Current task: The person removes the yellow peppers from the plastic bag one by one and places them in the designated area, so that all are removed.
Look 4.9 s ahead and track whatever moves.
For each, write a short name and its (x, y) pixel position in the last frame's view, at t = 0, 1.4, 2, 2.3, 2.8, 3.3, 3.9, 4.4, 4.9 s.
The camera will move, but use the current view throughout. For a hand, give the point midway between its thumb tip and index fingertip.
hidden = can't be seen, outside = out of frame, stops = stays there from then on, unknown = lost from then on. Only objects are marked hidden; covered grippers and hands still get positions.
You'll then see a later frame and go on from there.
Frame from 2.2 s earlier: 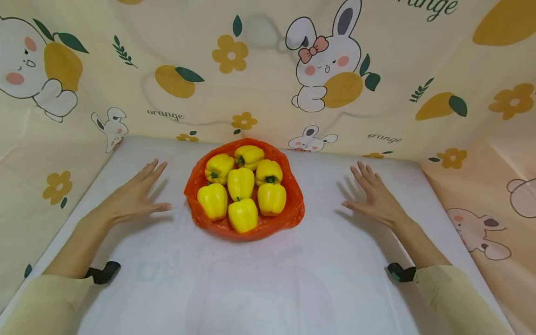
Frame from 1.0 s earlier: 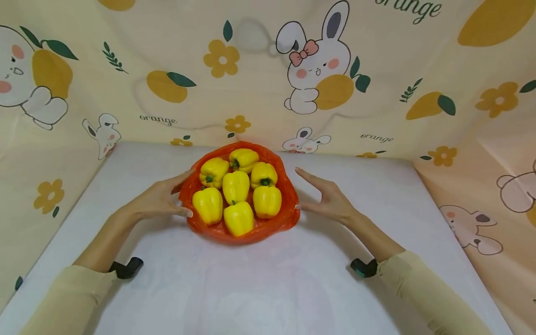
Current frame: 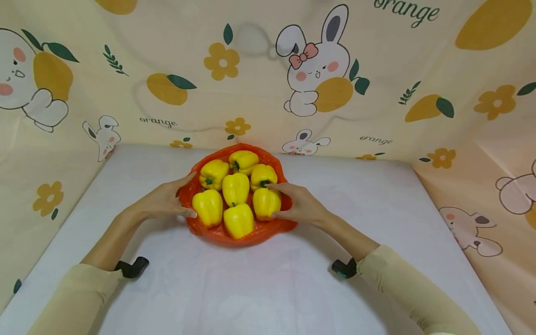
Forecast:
yellow bell pepper: (266, 204) (276, 190) (288, 175) (297, 166) (304, 159) stops
right hand: (274, 202) (280, 189) (293, 173) (301, 166) (310, 157) (313, 157) (315, 156) stops

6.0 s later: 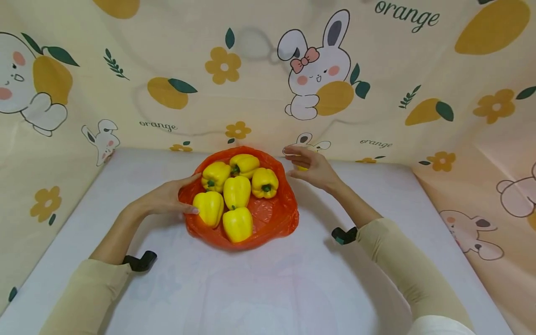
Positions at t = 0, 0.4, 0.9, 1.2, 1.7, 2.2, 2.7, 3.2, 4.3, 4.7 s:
yellow bell pepper: (265, 183) (265, 183) (265, 183) (264, 183) (264, 184) (264, 182) (270, 175) (278, 165) (307, 151) (321, 149)
right hand: (292, 161) (281, 165) (273, 170) (271, 173) (269, 181) (269, 180) (273, 171) (284, 162) (313, 147) (327, 147)

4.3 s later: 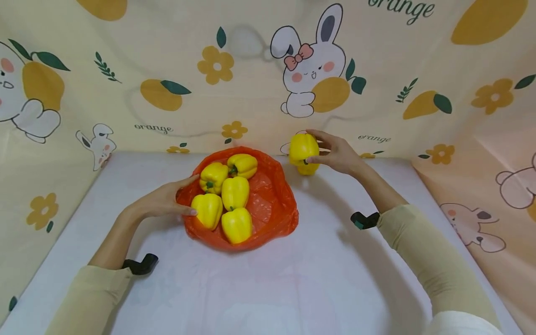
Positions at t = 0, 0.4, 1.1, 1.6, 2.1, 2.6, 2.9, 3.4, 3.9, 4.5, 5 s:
yellow bell pepper: (304, 149) (318, 147) (330, 149) (333, 159) (330, 162) stops
right hand: (311, 145) (324, 144) (340, 145) (342, 154) (340, 157) (339, 157) (341, 150) (324, 145) (302, 148) (276, 155) (257, 158)

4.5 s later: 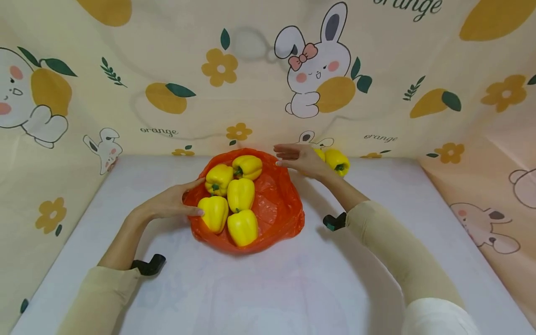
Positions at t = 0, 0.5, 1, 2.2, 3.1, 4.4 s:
yellow bell pepper: (247, 167) (247, 167) (246, 167) (254, 162) (281, 154) (326, 145)
right hand: (280, 156) (261, 160) (252, 160) (258, 156) (286, 150) (335, 140)

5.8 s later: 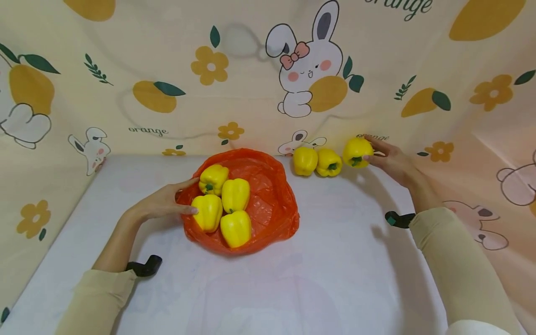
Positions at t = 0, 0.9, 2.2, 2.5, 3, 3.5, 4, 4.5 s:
yellow bell pepper: (358, 153) (353, 165) stops
right hand: (370, 146) (362, 159) (343, 152) (330, 156) (307, 168) (283, 179) (263, 187) (250, 191)

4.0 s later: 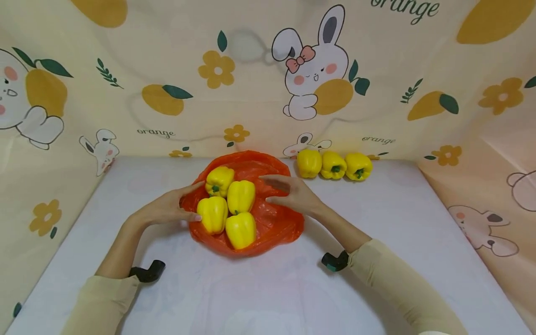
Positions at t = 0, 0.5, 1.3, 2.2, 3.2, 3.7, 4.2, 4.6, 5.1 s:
yellow bell pepper: (241, 197) (241, 197) (242, 195) (260, 182) (299, 182) (311, 186) (313, 189) stops
right hand: (268, 188) (255, 192) (249, 192) (267, 179) (306, 179) (317, 184) (320, 188) (322, 186) (316, 185)

